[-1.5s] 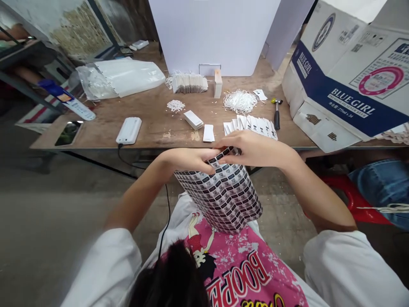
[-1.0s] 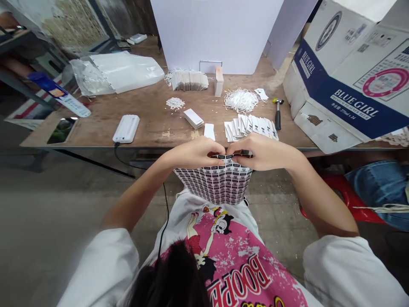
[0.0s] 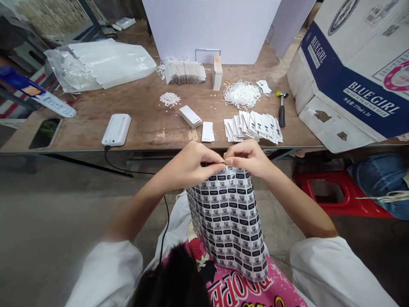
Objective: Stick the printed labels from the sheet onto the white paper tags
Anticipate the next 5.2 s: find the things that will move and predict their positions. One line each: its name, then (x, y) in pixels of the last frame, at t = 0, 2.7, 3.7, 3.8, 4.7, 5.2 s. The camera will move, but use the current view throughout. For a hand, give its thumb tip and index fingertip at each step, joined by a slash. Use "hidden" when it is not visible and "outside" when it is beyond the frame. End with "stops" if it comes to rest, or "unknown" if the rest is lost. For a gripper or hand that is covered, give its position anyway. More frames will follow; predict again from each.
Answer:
printed label sheet: (227, 220) (183, 180) (213, 171) (213, 175) (224, 173) (226, 177)
left hand: (224, 166)/(214, 179) (172, 173)/(176, 172) (200, 168)/(197, 171) (198, 167)/(198, 171) (221, 175)/(215, 178) (210, 178)/(192, 180)
right hand: (223, 161)/(228, 168) (197, 169)/(200, 173) (226, 168)/(239, 171) (227, 168)/(241, 171) (228, 182)/(245, 183) (244, 177)/(262, 181)

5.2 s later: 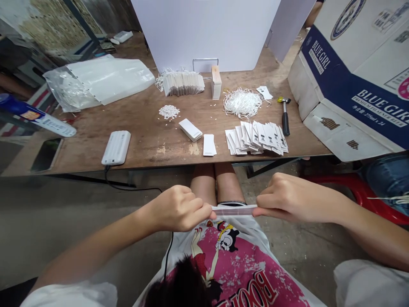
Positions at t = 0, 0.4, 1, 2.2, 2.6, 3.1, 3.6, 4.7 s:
printed label sheet: (233, 210) (236, 207) (245, 184) (212, 191) (217, 196) (206, 175) (210, 162) (209, 176)
left hand: (215, 210)/(196, 213) (210, 208)/(191, 209) (184, 171)/(171, 178) (206, 192)/(205, 169) (203, 196)/(209, 173) (194, 162)/(203, 153) (198, 142)/(205, 138) (207, 146)/(205, 153)
right hand: (253, 211)/(272, 212) (266, 207)/(286, 207) (279, 184)/(287, 191) (221, 202)/(220, 202) (225, 201)/(232, 208) (230, 149)/(227, 138) (214, 144)/(215, 150) (215, 145)/(214, 151)

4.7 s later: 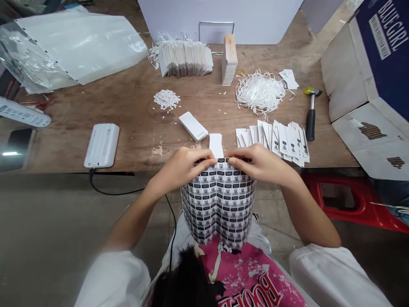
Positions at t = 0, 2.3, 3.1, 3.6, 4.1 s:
printed label sheet: (218, 203) (162, 170) (163, 167) (163, 168) (160, 161)
small stack of white paper tags: (193, 126) (205, 105) (210, 105) stops
left hand: (217, 162)/(213, 167) (156, 158)/(156, 141) (158, 151)/(155, 136) (155, 151)/(151, 135) (154, 147)/(149, 131)
right hand: (228, 161)/(225, 165) (197, 106)/(208, 81) (163, 146)/(163, 132) (163, 145)/(164, 131) (155, 144)/(155, 128)

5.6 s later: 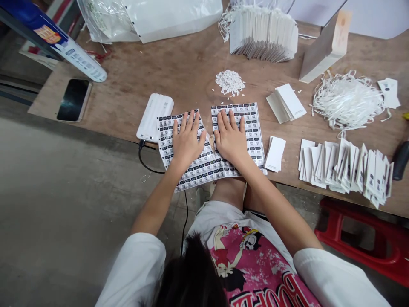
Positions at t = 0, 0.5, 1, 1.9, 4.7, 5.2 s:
printed label sheet: (210, 152) (213, 132) (211, 136) (192, 138) hidden hidden
half sheet of printed labels: hidden hidden hidden (242, 122) outside outside
left hand: (205, 131)/(200, 112) (205, 138)/(206, 121) unknown
right hand: (215, 130)/(217, 113) (225, 131)/(219, 112) (220, 140)/(218, 123) (232, 130)/(229, 117) outside outside

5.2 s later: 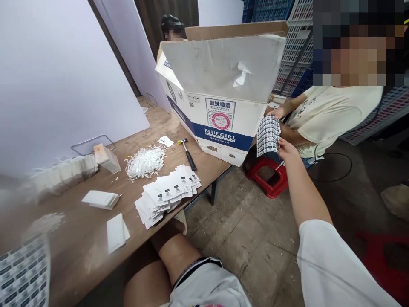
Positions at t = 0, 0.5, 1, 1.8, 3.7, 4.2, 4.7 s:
printed label sheet: hidden (55, 303) (108, 265) outside hidden hidden outside
right hand: (275, 142)/(273, 136) (242, 174)/(238, 169) (128, 290)/(138, 265) outside unknown

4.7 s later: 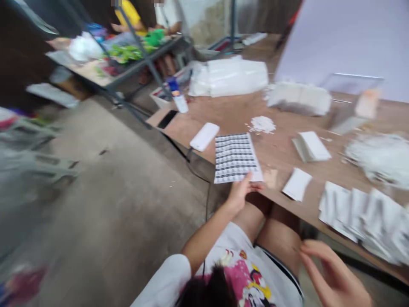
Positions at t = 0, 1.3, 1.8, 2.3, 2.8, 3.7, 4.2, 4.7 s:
printed label sheet: (236, 158) hidden (253, 172) (251, 169) (249, 166) (259, 179) (256, 177) (247, 170)
white paper tag: (297, 184) (297, 184) (297, 184) (297, 184) (296, 182) outside stops
right hand: (306, 253)/(306, 252) (297, 185)/(292, 186) (297, 184)/(291, 186) (294, 197)/(295, 185) (298, 197)/(293, 185) outside unknown

